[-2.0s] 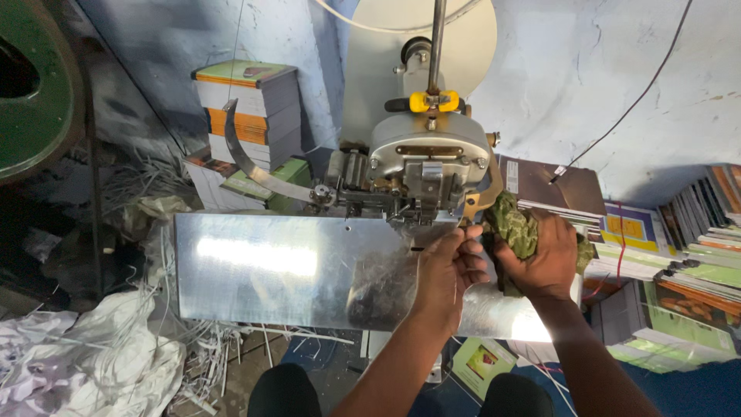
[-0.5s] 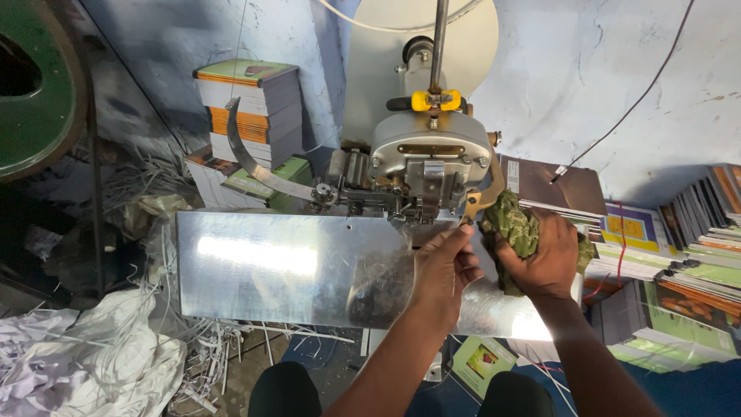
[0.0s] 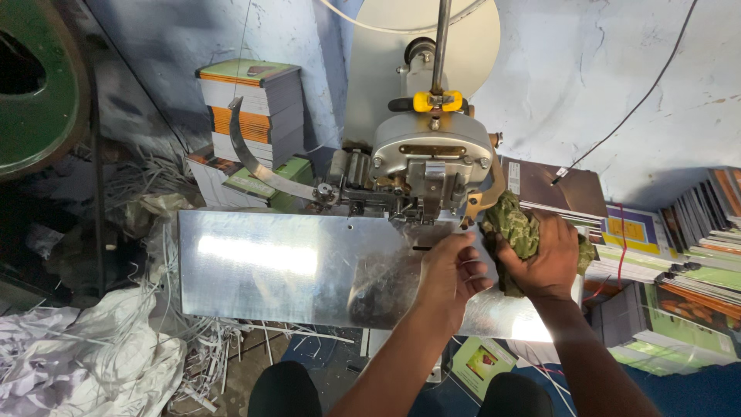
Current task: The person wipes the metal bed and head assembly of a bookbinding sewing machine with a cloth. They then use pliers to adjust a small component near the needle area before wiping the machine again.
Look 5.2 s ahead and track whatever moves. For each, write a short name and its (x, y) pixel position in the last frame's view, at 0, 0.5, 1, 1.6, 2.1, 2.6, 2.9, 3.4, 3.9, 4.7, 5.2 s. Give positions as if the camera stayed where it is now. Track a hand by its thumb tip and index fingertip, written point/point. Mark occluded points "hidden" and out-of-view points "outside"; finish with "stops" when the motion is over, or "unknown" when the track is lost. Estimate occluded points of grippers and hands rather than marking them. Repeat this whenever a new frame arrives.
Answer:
left hand: (467, 236)/(470, 242) (461, 230)/(475, 233) (457, 231)/(479, 241) (471, 220)/(482, 222) (483, 212)/(474, 227) (459, 223)/(485, 222) (466, 219)/(478, 222) (479, 210)/(474, 229) (465, 221)/(487, 222) (480, 218)/(475, 233) (469, 222)/(483, 221)
right hand: (499, 240)/(531, 214) (500, 241)/(530, 212) (500, 243)/(530, 213) (497, 255)/(526, 221) (496, 255)/(527, 222) (498, 253)/(527, 221) (498, 255)/(528, 221) (498, 255)/(527, 221) (496, 252)/(513, 222) (497, 255)/(514, 222) (503, 254)/(518, 217)

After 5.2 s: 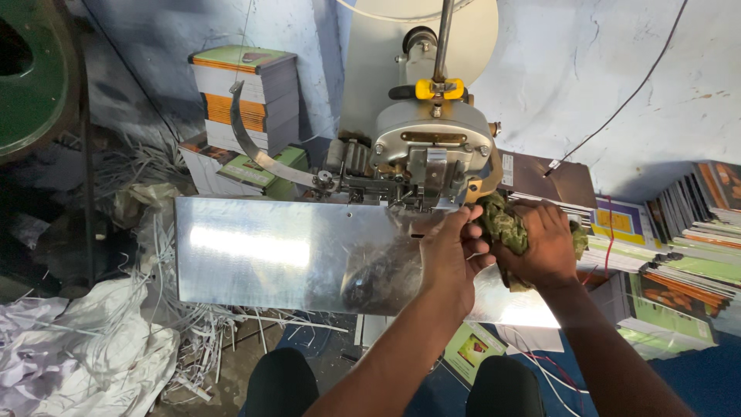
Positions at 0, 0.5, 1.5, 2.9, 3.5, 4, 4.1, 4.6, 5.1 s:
left hand: (465, 211)/(478, 211) (452, 213)/(468, 225) (461, 208)/(477, 211) (459, 206)/(468, 222) (457, 211)/(472, 219) (460, 210)/(463, 222) (452, 212)/(476, 217) (470, 209)/(467, 218) (473, 202)/(466, 214)

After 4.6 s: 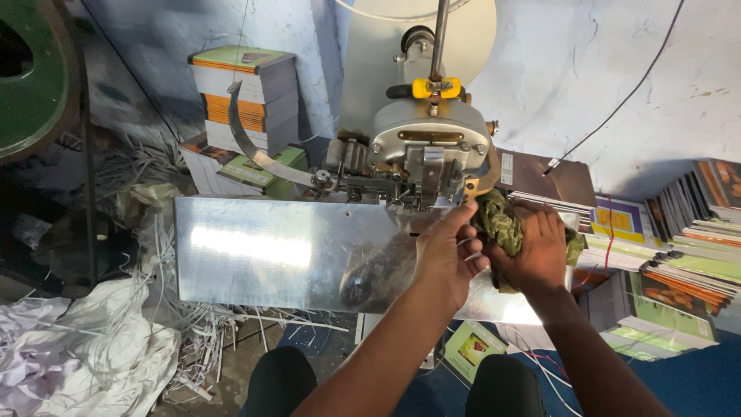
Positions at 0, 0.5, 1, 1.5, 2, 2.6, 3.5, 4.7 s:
green patterned cloth: (506, 229) (506, 230) (503, 237) (501, 238) (500, 242) (497, 240) (507, 237) (462, 234)
left hand: (470, 208)/(467, 217) (472, 200)/(465, 213) (459, 206)/(478, 208) (472, 205)/(465, 213) (464, 206)/(474, 208) (454, 205)/(459, 212) (455, 268)/(456, 259) (483, 271)/(481, 231)
right hand: (492, 245)/(515, 210) (489, 243)/(516, 209) (478, 250)/(514, 207) (472, 253)/(506, 218) (472, 255)/(494, 208) (481, 252)/(485, 214) (495, 245)/(511, 213) (497, 257)/(486, 219)

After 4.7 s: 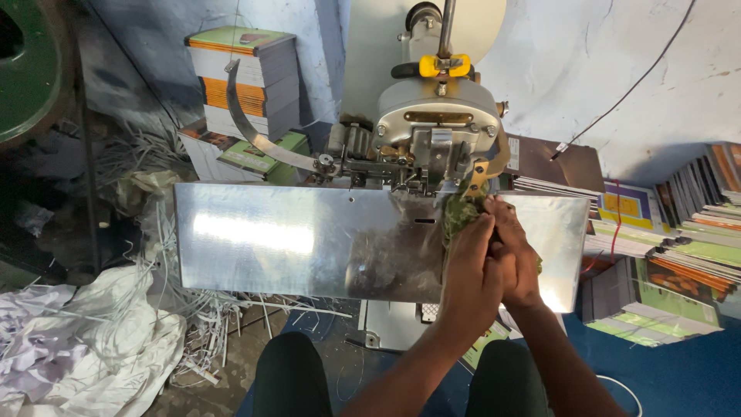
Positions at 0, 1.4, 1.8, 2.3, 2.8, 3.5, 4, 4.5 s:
green patterned cloth: (468, 220) (444, 237) (415, 241) (365, 236) (321, 227) (270, 211) (220, 197) (218, 220)
left hand: (489, 257)/(487, 217) (434, 266)/(439, 224) (401, 264)/(403, 222) (360, 256)/(351, 212) (323, 244)/(306, 206) (268, 225)/(248, 196) (218, 210)/(190, 179) (221, 239)/(192, 211)
right hand: (502, 243)/(492, 205) (515, 203)/(512, 186) (519, 204)/(514, 186) (520, 203)/(517, 187) (523, 205)/(519, 188) (525, 205)/(523, 189) (527, 205)/(526, 192) (528, 204)/(529, 195)

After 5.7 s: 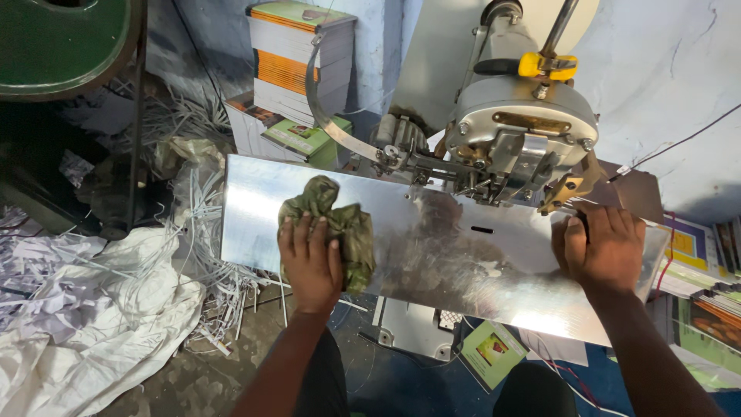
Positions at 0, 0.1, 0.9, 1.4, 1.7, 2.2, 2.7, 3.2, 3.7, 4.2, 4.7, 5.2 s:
green patterned cloth: (331, 229) (340, 234) (396, 247) (426, 252) (448, 247) (465, 242) (489, 249) (535, 235) (502, 238) (501, 259) (583, 199) (538, 139)
left hand: (332, 241)/(322, 220) (340, 243)/(331, 221) (404, 259)/(401, 233) (439, 263)/(439, 238) (457, 265)/(462, 239) (484, 278)/(487, 234) (506, 281)/(515, 235) (455, 269)/(468, 253) (397, 233)/(399, 215) (399, 238)/(399, 217) stops
right hand: (576, 223)/(582, 212) (573, 223)/(581, 213) (549, 229)/(565, 202) (490, 250)/(497, 219) (471, 285)/(473, 230) (466, 295)/(499, 236) (500, 275)/(522, 226) (552, 237)/(578, 205) (508, 246)/(541, 207) (495, 272)/(535, 235) (607, 198)/(673, 176) (542, 150)/(580, 114)

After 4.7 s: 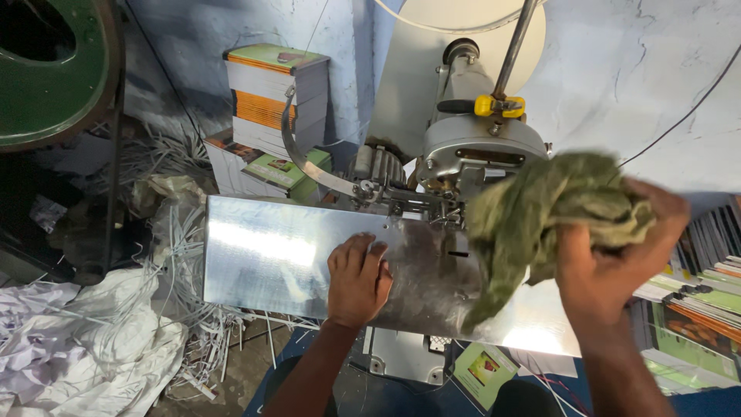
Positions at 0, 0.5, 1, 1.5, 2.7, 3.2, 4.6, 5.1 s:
green patterned cloth: (549, 220) (503, 166) (495, 160) (488, 159) (427, 294) (405, 282) (423, 289) (420, 291)
left hand: (384, 266)/(382, 244) (386, 267)/(383, 245) (385, 266)/(383, 244) (385, 265)/(383, 245) (387, 267)/(384, 246) (379, 266)/(377, 243) (403, 304)/(405, 262) (403, 303)/(405, 263)
right hand: (570, 218)/(623, 196) (507, 176)/(537, 143) (490, 172)/(514, 136) (469, 177)/(488, 145) (440, 314)/(429, 277) (419, 294)/(400, 256) (460, 237)/(461, 231) (445, 249)/(448, 243)

